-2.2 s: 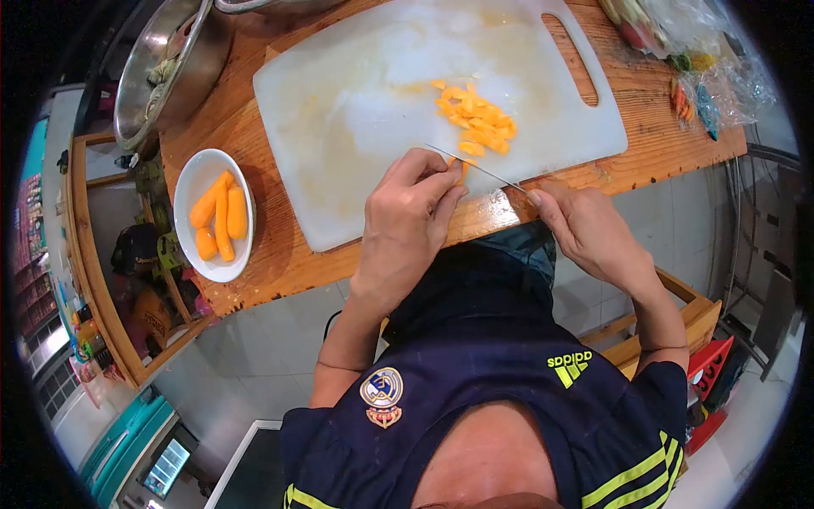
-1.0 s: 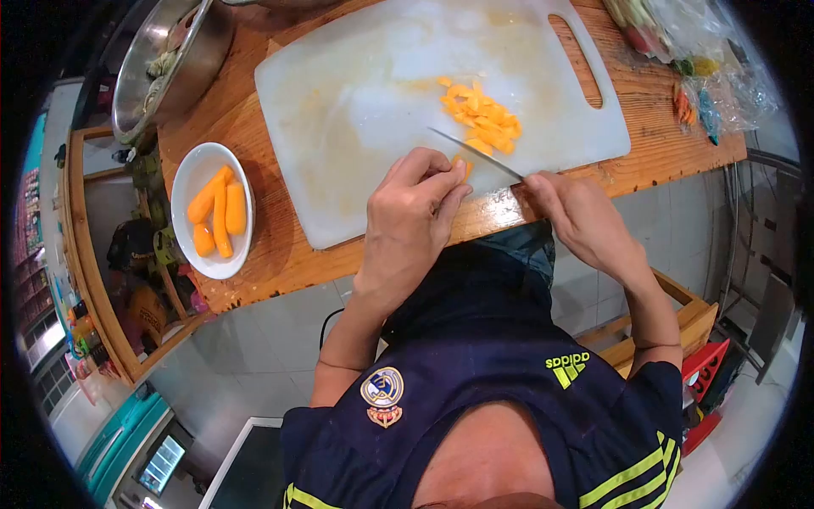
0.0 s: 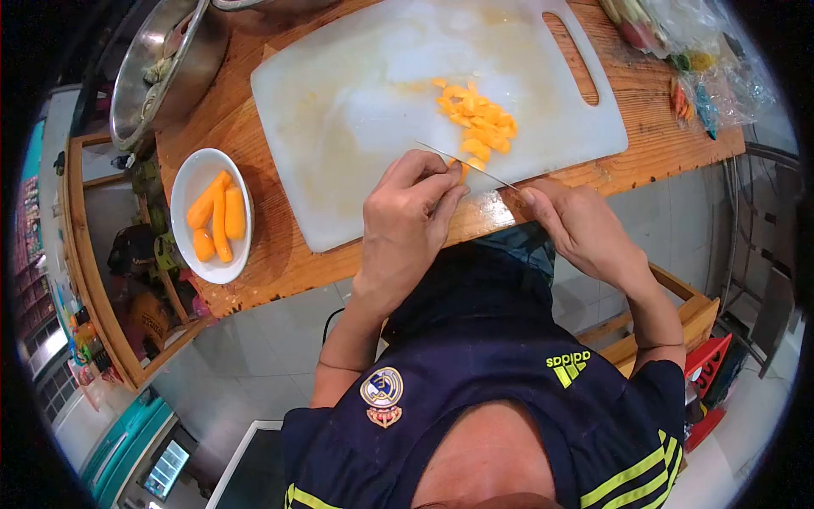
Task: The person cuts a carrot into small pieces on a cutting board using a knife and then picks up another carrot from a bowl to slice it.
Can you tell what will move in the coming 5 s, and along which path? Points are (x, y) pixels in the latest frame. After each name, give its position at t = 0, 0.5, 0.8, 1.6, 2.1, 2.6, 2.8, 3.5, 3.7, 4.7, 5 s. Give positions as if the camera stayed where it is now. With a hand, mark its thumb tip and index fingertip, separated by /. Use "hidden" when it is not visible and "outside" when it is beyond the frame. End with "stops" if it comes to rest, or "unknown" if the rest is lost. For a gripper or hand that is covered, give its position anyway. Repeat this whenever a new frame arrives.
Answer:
kitchen knife: (483, 173) (474, 169) (493, 155) (487, 160) (489, 166) (496, 168) (492, 167) (492, 167) (476, 158) (490, 157) (492, 161)
left hand: (461, 188)/(456, 172) (460, 188)/(456, 169) (465, 179)/(462, 158) (465, 177)/(461, 158) (465, 177)/(459, 160) (464, 177)/(460, 158) (463, 178)/(459, 161) (465, 178)/(459, 161) (466, 177)/(460, 160) (462, 177)/(458, 161) (466, 173)/(463, 154)
right hand: (524, 195)/(532, 209) (506, 190)/(524, 205) (533, 178)/(541, 199) (525, 177)/(538, 201) (526, 188)/(536, 206) (536, 186)/(546, 206) (531, 186)/(540, 207) (533, 183)/(543, 206) (512, 178)/(529, 203) (528, 174)/(545, 201) (532, 182)/(543, 203)

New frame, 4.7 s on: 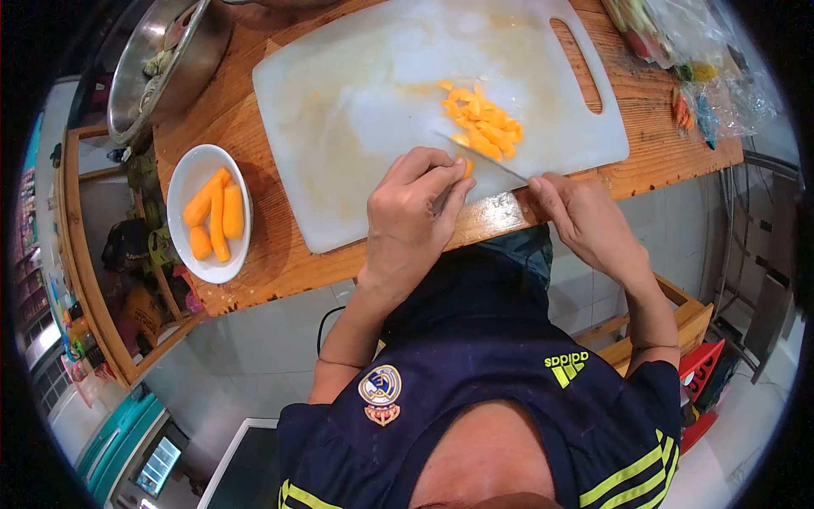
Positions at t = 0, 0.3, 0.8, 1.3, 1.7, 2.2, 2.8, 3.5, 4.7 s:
kitchen knife: (493, 162) (496, 166) (502, 164) (499, 169) (485, 159) (490, 166) (495, 167) (493, 167) (477, 162)
right hand: (532, 180)/(547, 207) (536, 189)/(545, 209) (547, 184)/(550, 200) (539, 189)/(552, 211) (521, 175)/(536, 202) (525, 185)/(543, 209) (536, 185)/(547, 211) (535, 182)/(549, 210) (508, 175)/(529, 206)

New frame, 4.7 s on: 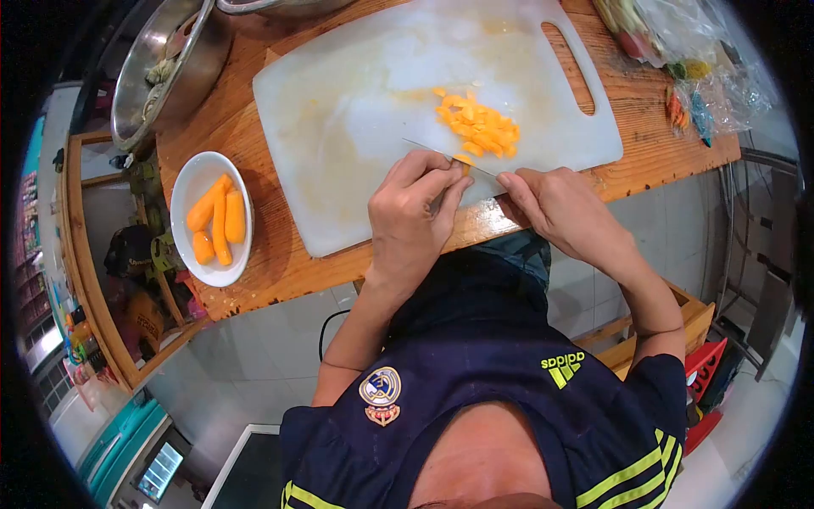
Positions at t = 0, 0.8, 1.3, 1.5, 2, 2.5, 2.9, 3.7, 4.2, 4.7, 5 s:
kitchen knife: (471, 167) (467, 165) (483, 171) (475, 170) (490, 146) (498, 153) (508, 146) (597, 153) (547, 147) (502, 185) (530, 178)
peeled carrot piece: (462, 164) (460, 166) (460, 168) (461, 169) (443, 173) stops
left hand: (462, 181)/(457, 171) (463, 180)/(455, 171) (462, 181)/(454, 174) (462, 182)/(454, 175) (445, 185)/(440, 173) (420, 183)/(410, 179) (480, 202)/(517, 158) (468, 150)/(477, 124) (426, 178)/(423, 161) (440, 187)/(438, 171) (440, 190)/(442, 171)
right hand: (501, 178)/(524, 208) (496, 178)/(519, 208) (521, 185)/(534, 211) (507, 184)/(524, 210) (529, 164)/(541, 198) (536, 172)/(547, 200) (533, 182)/(563, 186) (611, 192)/(582, 213) (562, 203)/(556, 172) (552, 232)/(532, 198) (581, 217)/(555, 188)

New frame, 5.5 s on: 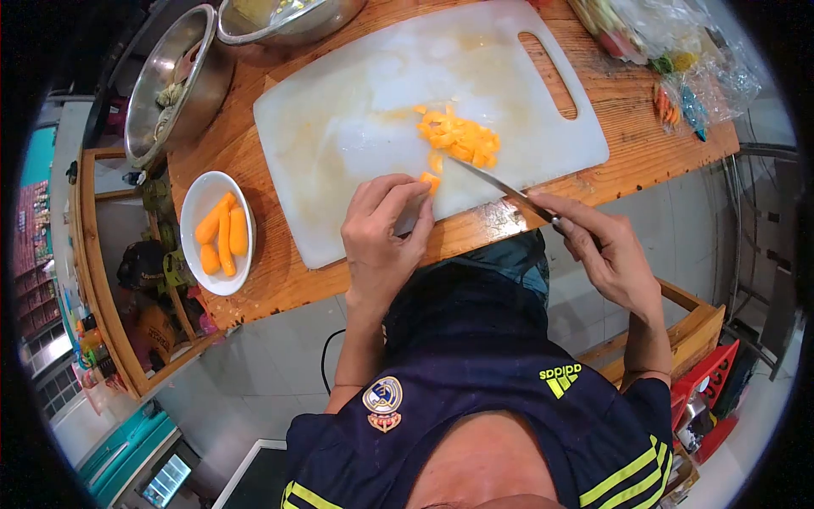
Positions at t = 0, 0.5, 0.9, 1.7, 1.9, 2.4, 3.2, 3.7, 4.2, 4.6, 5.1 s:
kitchen knife: (502, 186) (490, 180) (503, 187) (502, 187) (500, 187) (491, 177) (489, 178) (474, 182) (489, 184) (470, 179) (482, 181)
peeled carrot piece: (430, 182) (432, 181) (441, 168) (441, 163) (440, 162) (441, 166) stops
left hand: (424, 200)/(422, 184) (430, 200)/(426, 180) (436, 184)/(439, 167) stops
right hand: (562, 228)/(534, 198) (550, 219)/(521, 186) (551, 216)/(560, 223) (544, 207)/(557, 211) (539, 211)/(552, 213) (532, 198)/(539, 205) (528, 199)/(534, 204) (514, 202)/(529, 206) (531, 204)/(533, 211) (503, 195)/(522, 205) (521, 198)/(530, 210)

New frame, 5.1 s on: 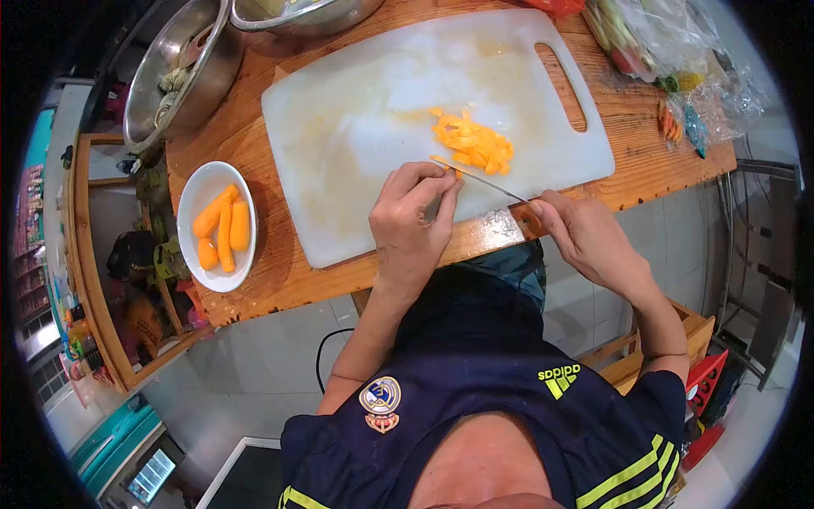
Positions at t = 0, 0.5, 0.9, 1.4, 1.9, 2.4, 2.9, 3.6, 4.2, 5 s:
kitchen knife: (495, 187) (492, 187) (482, 186) (496, 187) (484, 179) (482, 177) (498, 180) (511, 184) stops
right hand: (533, 206)/(539, 218) (532, 204)/(538, 218) (517, 202)/(533, 214) (539, 202)/(545, 216) (522, 193)/(537, 215) (519, 194)/(536, 216) (535, 204)/(540, 216) (551, 201)/(552, 213) (550, 196)/(560, 214) (552, 200)/(559, 217)

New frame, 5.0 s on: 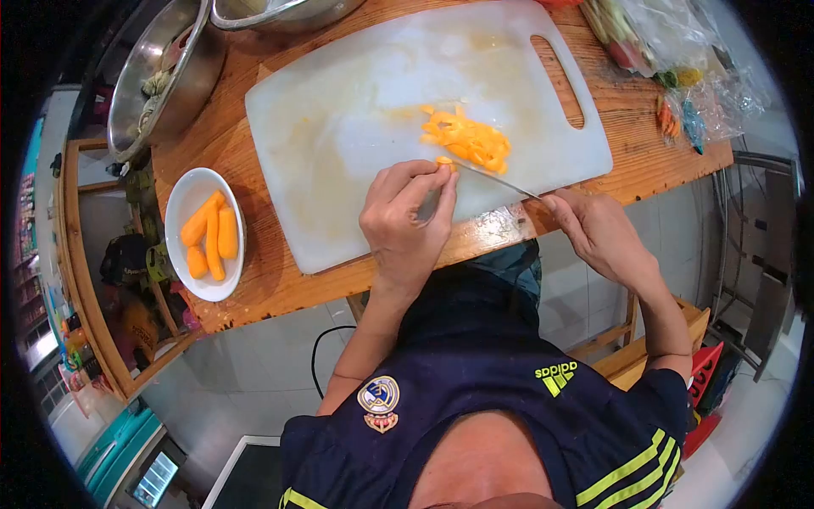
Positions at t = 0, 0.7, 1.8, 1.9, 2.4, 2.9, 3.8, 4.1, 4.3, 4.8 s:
kitchen knife: (509, 185) (498, 183) (515, 171) (518, 173) (566, 193) (507, 202) (511, 195) (510, 192) (509, 191) (504, 185)
peeled carrot piece: (448, 164) hidden (435, 181) (435, 181) (435, 181) (452, 178) (453, 169) stops
left hand: (448, 178)/(447, 170) (442, 191)/(441, 182) (442, 203)/(483, 159) (444, 206)/(491, 161) (433, 182)/(447, 145) (441, 184)/(442, 173) (452, 184)/(451, 174) stops
right hand: (549, 200)/(556, 216) (533, 199)/(545, 214) (532, 203)/(557, 199) (534, 205)/(558, 200) (584, 236)/(596, 230) (542, 229)/(530, 202) (547, 221)/(564, 230) (551, 218)/(567, 227) (548, 215)/(561, 224) (542, 207)/(555, 220)

